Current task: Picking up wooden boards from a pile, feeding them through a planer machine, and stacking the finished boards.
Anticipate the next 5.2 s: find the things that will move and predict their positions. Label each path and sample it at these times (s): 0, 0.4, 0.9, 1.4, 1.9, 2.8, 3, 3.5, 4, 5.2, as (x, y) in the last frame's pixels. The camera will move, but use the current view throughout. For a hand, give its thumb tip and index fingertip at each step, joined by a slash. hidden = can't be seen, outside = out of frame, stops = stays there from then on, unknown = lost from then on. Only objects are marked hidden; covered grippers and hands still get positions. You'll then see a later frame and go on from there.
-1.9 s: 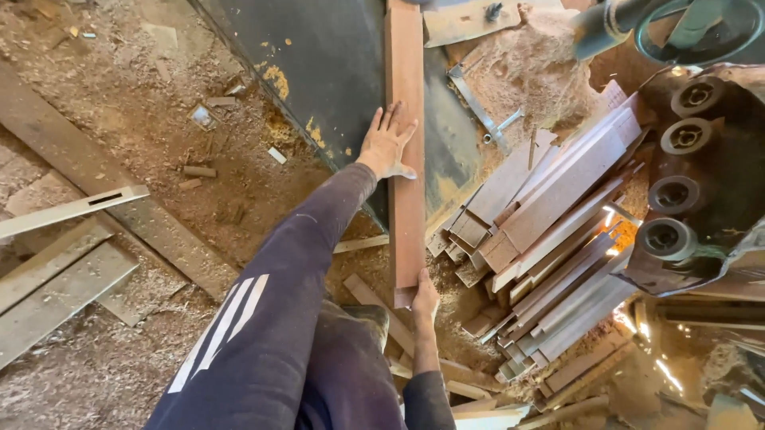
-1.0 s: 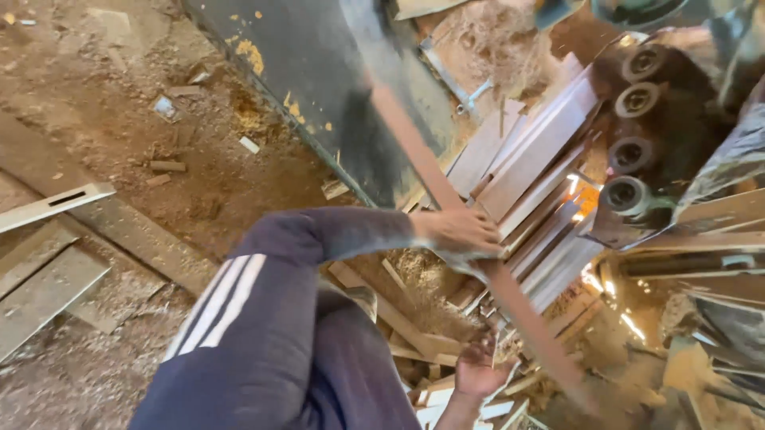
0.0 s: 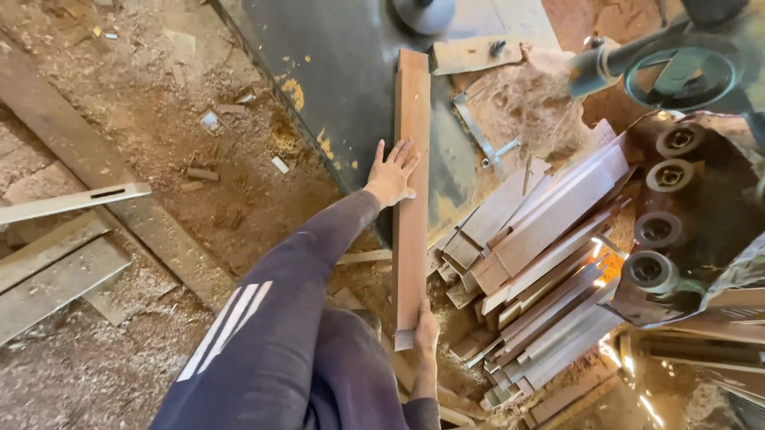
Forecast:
reddish wooden board with tenoned ends: (411, 197) (413, 177) (391, 169) (398, 219) (404, 217) (395, 168) (402, 173) (387, 275) (476, 366) hidden
reddish wooden board with tenoned ends: (394, 358) (394, 358) (394, 358) (394, 358) (394, 358) (394, 358) (394, 358) (394, 358) (394, 358) (426, 361)
left hand: (415, 193)/(418, 155) (417, 166)/(422, 127) (399, 153)/(408, 116) (380, 243)/(408, 229) (415, 223)/(412, 169) (404, 169)/(409, 116) (408, 181)/(410, 124) (410, 339)/(390, 333) (473, 411)/(462, 394) unknown
right hand: (425, 300)/(421, 308) (428, 274)/(420, 284) (386, 261)/(377, 272) (393, 331)/(371, 329) (424, 321)/(411, 334) (399, 269)/(387, 290) (411, 282)/(399, 292) (400, 409)/(389, 426) outside (403, 363)/(390, 365)

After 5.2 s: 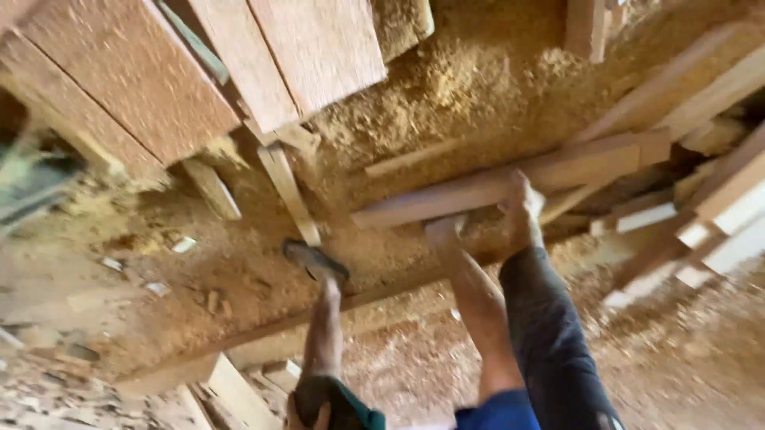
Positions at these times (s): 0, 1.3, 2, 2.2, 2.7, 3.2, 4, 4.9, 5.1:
reddish wooden board with tenoned ends: (514, 182) (174, 257) outside outside (24, 279) (89, 264) outside outside hidden
right hand: (516, 175)/(509, 193) outside outside outside outside outside outside outside outside

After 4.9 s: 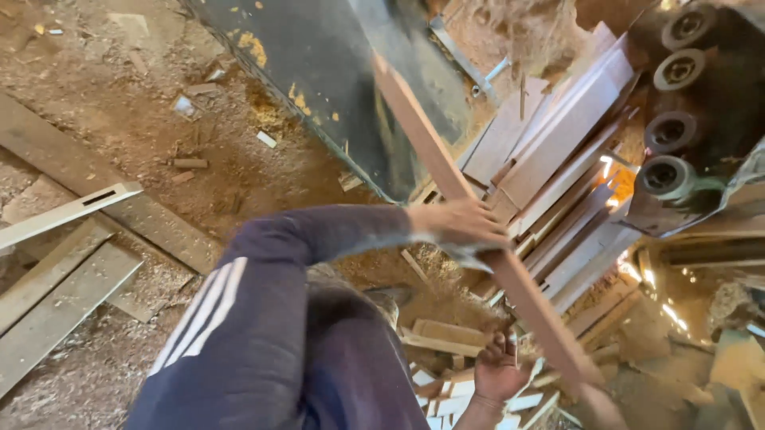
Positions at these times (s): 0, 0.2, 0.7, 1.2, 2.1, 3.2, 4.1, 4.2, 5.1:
reddish wooden board with tenoned ends: (478, 227) (592, 266) (400, 179) (400, 126) (393, 162) (397, 119) (389, 191) (383, 206) (531, 284)
left hand: (485, 269)/(512, 252) (615, 297)/(620, 262) (405, 188)/(389, 139) (414, 140)/(401, 92) (367, 215)/(411, 192) (407, 146)/(394, 88) (396, 220)/(378, 195) (400, 248)/(384, 238) (532, 294)/(519, 278)
right hand: (528, 348)/(510, 337) (499, 313)/(478, 292) (430, 287)/(424, 304) (430, 240)/(428, 245) (412, 280)/(397, 285) (425, 233)/(422, 236) (412, 313)/(405, 314) (416, 345)/(403, 346) (490, 367)/(478, 359)

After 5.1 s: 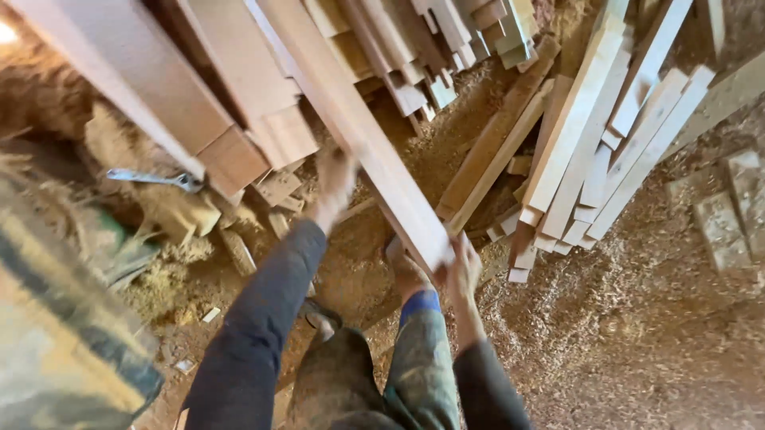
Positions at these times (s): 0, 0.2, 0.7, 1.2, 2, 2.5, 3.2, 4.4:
reddish wooden board with tenoned ends: (353, 125) (392, 62) hidden hidden hidden hidden hidden hidden
pale tan wooden board with tenoned ends: (496, 129) (496, 129) (478, 159) (481, 147) (491, 127) (512, 149) (545, 2) outside
left hand: (360, 144)/(342, 142) (371, 123)/(351, 111) (346, 372)/(322, 354) (352, 351)/(332, 332) (375, 253)/(365, 234) (394, 239)/(381, 223) outside outside
right hand: (466, 233)/(455, 234) (456, 143)/(452, 144) (455, 190)/(461, 193) (461, 175)/(461, 186) (456, 159)/(465, 164) (502, 192)/(484, 199) (605, 135)/(577, 148) outside

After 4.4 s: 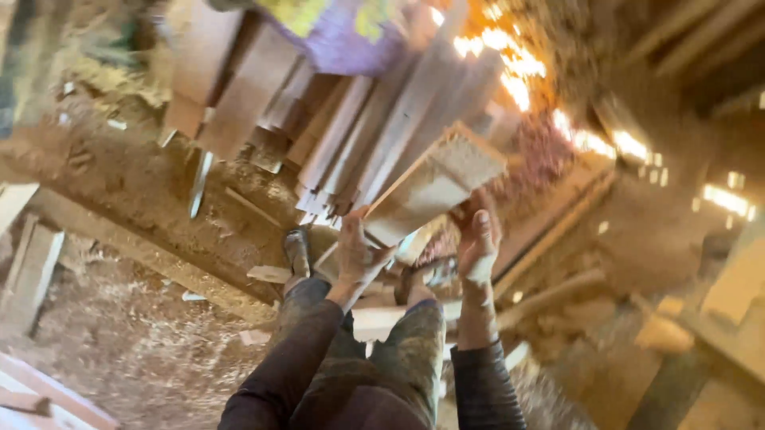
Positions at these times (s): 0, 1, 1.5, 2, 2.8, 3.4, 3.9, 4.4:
pale tan wooden board with tenoned ends: (418, 201) (347, 163) (230, 169) (25, 197) (25, 125) outside outside outside
left hand: (393, 243)/(369, 209) (334, 230)/(297, 192) (233, 188)/(206, 189) outside outside outside outside outside
right hand: (475, 211)/(471, 183) (322, 261)/(322, 258) (334, 248)/(348, 241) (192, 209)/(222, 220) (134, 197)/(159, 210) (58, 163)/(88, 173) (39, 130)/(75, 139) (50, 157)/(64, 156)

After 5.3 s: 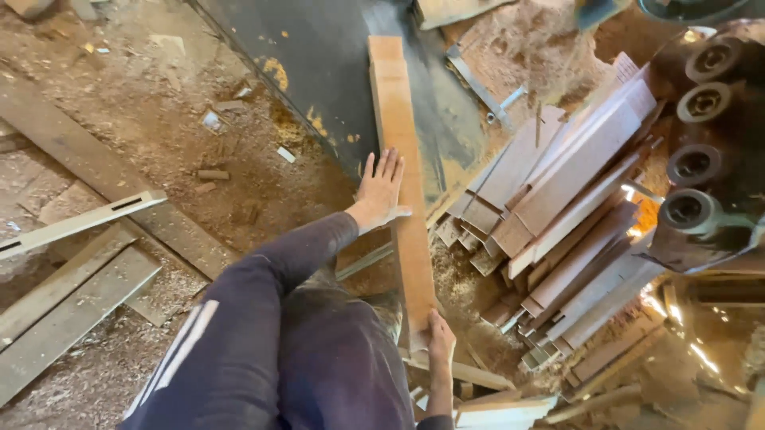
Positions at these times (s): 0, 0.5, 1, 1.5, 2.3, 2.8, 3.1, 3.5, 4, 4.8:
pale tan wooden board with tenoned ends: (404, 197) (405, 142) (389, 135) (445, 225) (411, 186) (412, 144) (406, 136) (387, 148) (403, 188) (411, 137)
left hand: (413, 208)/(403, 154) (413, 162)/(404, 106) (395, 142)/(394, 81) (445, 265)/(469, 252) (420, 208)/(408, 164) (421, 160)/(408, 114) (414, 145)/(404, 103) (387, 177)/(388, 126) (420, 230)/(433, 185) (419, 161)/(408, 105)
right hand: (431, 308)/(426, 309) (431, 258)/(425, 270) (406, 245)/(393, 263) (526, 385)/(510, 386) (441, 294)/(436, 307) (440, 254)/(437, 259) (428, 245)/(425, 250) (397, 267)/(397, 272) (439, 317)/(429, 322) (443, 256)/(439, 269)

